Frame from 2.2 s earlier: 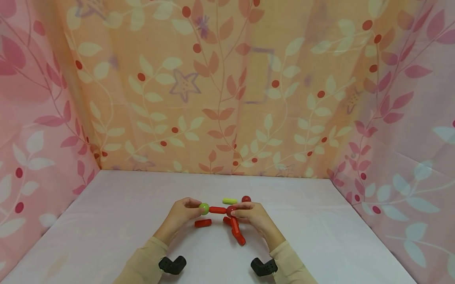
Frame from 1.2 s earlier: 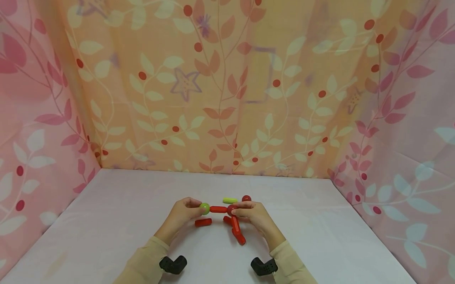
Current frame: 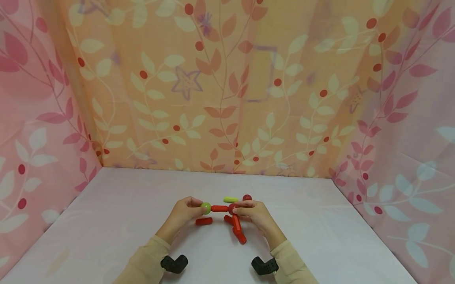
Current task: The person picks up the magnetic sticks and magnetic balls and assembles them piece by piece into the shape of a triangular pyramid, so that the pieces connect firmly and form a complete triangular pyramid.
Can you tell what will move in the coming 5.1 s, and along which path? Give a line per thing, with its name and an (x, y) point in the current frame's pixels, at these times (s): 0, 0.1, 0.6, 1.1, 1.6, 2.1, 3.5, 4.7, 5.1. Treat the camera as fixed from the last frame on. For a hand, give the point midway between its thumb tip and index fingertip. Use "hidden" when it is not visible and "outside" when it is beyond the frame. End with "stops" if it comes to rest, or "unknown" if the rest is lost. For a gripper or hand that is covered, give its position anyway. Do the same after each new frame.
green magnetic ball: (206, 207) (206, 207) (206, 208) (206, 209) (207, 208) (206, 206) (210, 201) stops
left hand: (204, 208) (203, 208) (204, 208) (204, 210) (204, 209) (205, 206) (201, 223) stops

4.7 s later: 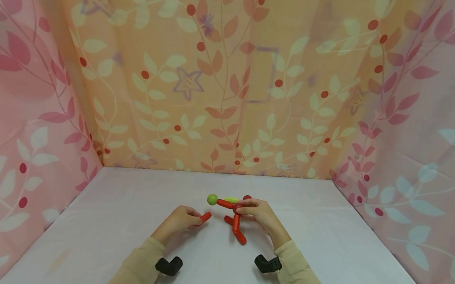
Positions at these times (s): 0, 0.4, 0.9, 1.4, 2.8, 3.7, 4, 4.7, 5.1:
green magnetic ball: (213, 200) (212, 199) (211, 200) (212, 200) (210, 203) (206, 209) stops
red magnetic stick: (225, 204) (225, 204) (224, 204) (225, 204) (223, 206) (219, 212) stops
red magnetic stick: (204, 219) (206, 218) (208, 218) (209, 217) (200, 229) stops
left hand: (200, 223) (202, 224) (205, 224) (207, 221) (199, 220) (216, 214) stops

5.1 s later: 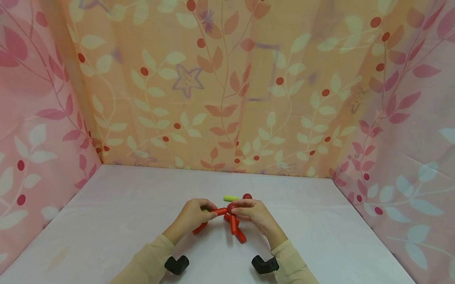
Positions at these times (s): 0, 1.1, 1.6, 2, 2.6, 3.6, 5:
green magnetic ball: (205, 210) (205, 210) (208, 213) (211, 213) (212, 213) (215, 207) (216, 207)
red magnetic ball: (232, 208) (232, 212) (234, 221) (237, 223) (239, 224) (242, 221) (243, 221)
red magnetic stick: (233, 224) (232, 227) (231, 236) (232, 238) (233, 238) (233, 233) (233, 233)
left hand: (217, 216) (216, 216) (220, 220) (222, 222) (224, 221) (205, 213) (200, 228)
right hand: (231, 207) (230, 211) (226, 217) (226, 220) (226, 220) (228, 215) (229, 215)

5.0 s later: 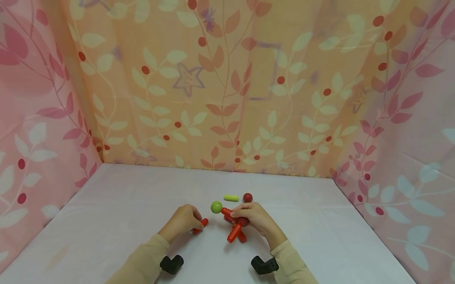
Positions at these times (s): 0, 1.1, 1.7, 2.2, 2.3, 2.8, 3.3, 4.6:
red magnetic stick: (201, 226) (209, 228) (214, 227) (216, 223) stops
left hand: (200, 228) (208, 231) (213, 228) (216, 224) (216, 224) (216, 223) (215, 218) (214, 211)

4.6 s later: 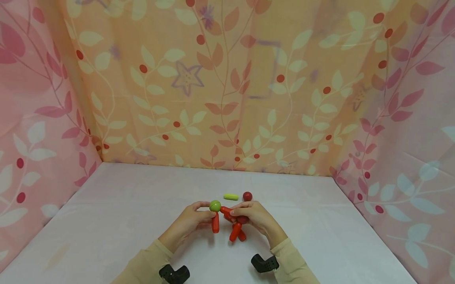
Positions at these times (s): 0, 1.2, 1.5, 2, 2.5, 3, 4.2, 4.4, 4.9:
green magnetic ball: (215, 206) (208, 209) (205, 207) (204, 206) (204, 205) (204, 205) (208, 213) (208, 215) (206, 218)
red magnetic ball: (242, 219) (236, 218) (234, 213) (233, 211) stops
red magnetic stick: (235, 232) (231, 233) (229, 230) (229, 228) (230, 225) (229, 224) (236, 221) (236, 222) (234, 226)
right hand: (228, 213) (225, 214) (227, 214) (227, 210) (227, 209) (228, 208) (231, 203) (230, 204) (229, 208)

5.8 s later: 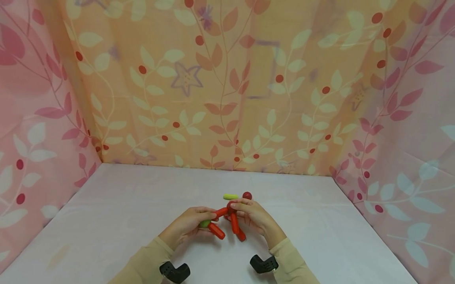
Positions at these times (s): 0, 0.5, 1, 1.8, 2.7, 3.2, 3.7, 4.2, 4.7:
green magnetic ball: (205, 223) (204, 222) (200, 217) (196, 212) stops
red magnetic stick: (220, 213) (220, 211) (214, 205) (209, 197) (207, 196) stops
red magnetic ball: (232, 207) (230, 205) (225, 199) (218, 190) (216, 188) (213, 187) stops
red magnetic stick: (235, 223) (234, 220) (228, 213) (224, 203) (222, 200) (220, 198) stops
red magnetic stick: (217, 231) (216, 229) (212, 223) (209, 215) (208, 213) stops
green magnetic ball: hidden hidden (242, 208) (242, 208) (241, 204) (236, 205) (233, 207) (229, 209) (226, 209)
left hand: (216, 215) (215, 213) (209, 208) (204, 201) (202, 200) stops
right hand: (229, 205) (232, 201) (247, 193) (243, 206) (241, 204) (236, 205) (233, 207) (230, 209) (227, 209)

